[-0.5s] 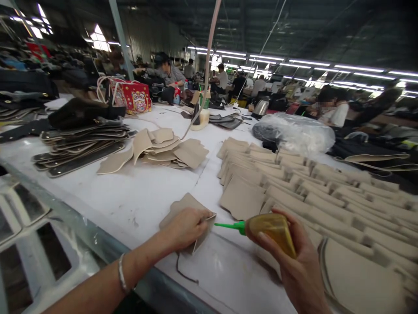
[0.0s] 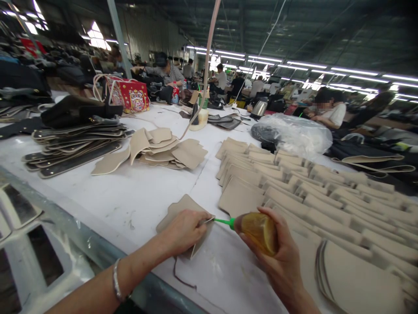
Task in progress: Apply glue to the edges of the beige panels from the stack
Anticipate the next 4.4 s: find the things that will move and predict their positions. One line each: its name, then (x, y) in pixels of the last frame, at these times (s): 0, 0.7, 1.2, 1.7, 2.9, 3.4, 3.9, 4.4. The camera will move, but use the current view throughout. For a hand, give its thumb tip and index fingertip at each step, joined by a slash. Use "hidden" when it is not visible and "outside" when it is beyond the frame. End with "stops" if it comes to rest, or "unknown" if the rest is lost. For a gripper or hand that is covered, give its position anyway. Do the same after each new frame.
glue bottle with green nozzle: (256, 230) (257, 234) (257, 231) (255, 234) (246, 257) (253, 250) (247, 257) (258, 243)
left hand: (202, 224)/(216, 219) (204, 227)/(216, 220) stops
right hand: (245, 231)/(259, 211) (248, 232)/(260, 214) (250, 228)/(260, 213) (248, 236)/(256, 218) (243, 254)/(249, 230) (245, 253)/(251, 231) (243, 257)/(249, 231) (248, 241)/(260, 220)

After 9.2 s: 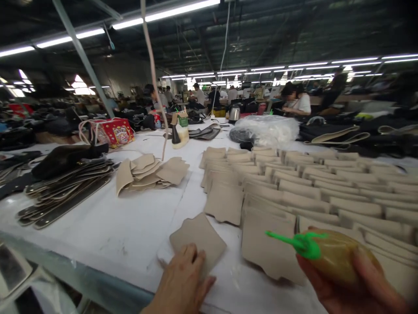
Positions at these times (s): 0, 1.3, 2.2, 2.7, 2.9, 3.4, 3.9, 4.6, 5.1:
glue bottle with green nozzle: (340, 257) (262, 241) (247, 242) (250, 236) (247, 247) (247, 252) (244, 259) (245, 258) (247, 246)
beige panel: (198, 244) (190, 236) stops
left hand: (206, 275)/(208, 257) (200, 240)/(214, 229) (203, 242)/(210, 229) (203, 241)/(210, 228) (201, 242)/(210, 229) stops
right hand: (347, 245)/(329, 234) (252, 242)/(264, 220) (239, 240)/(246, 221) (242, 238)/(250, 219) (239, 246)/(245, 226) (238, 253)/(246, 232) (235, 265)/(243, 240) (237, 265)/(245, 238) (240, 249)/(246, 226)

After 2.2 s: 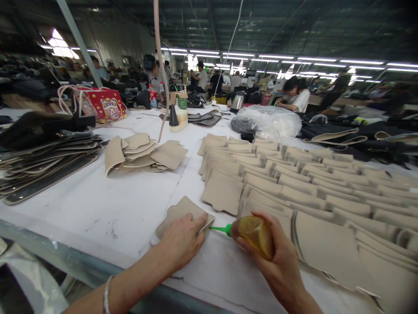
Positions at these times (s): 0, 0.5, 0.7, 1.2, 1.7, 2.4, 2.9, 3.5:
glue bottle with green nozzle: (252, 235) (254, 228) (250, 239) (250, 244) (248, 252) (248, 250) (251, 238) (255, 230)
right hand: (242, 232)/(252, 213) (246, 230)/(255, 211) (242, 237)/(248, 217) (241, 245)/(249, 224) (238, 257)/(246, 232) (240, 257)/(248, 230) (243, 241)/(251, 218) (247, 236)/(256, 214)

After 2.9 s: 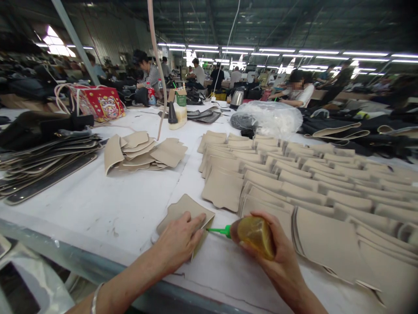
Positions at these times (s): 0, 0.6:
glue bottle with green nozzle: (252, 235) (256, 227)

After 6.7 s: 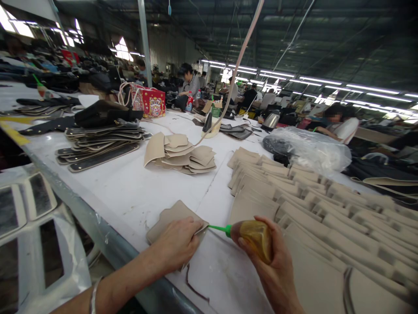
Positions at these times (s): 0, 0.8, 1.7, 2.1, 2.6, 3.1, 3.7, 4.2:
glue bottle with green nozzle: (251, 238) (247, 251) (245, 269) (246, 258) (247, 252) (252, 241) (248, 253) (247, 262)
left hand: (193, 235)/(204, 236) (196, 236)/(208, 228) (196, 235)/(206, 224) (197, 234)/(207, 225) (196, 234)/(207, 226) (195, 234)/(210, 227) (196, 234)/(208, 226) (196, 232)/(207, 224)
right hand: (243, 240)/(255, 222) (239, 251)/(247, 229) (240, 267)/(246, 242) (239, 258)/(249, 236) (239, 250)/(250, 228) (244, 243)/(255, 224) (242, 249)/(250, 230) (242, 261)/(249, 241)

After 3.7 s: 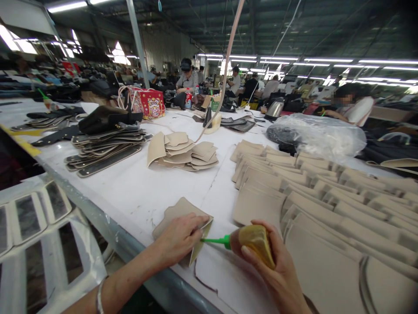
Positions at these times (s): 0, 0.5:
glue bottle with green nozzle: (252, 245) (251, 254)
right hand: (245, 241)/(254, 222) (246, 253)/(253, 233)

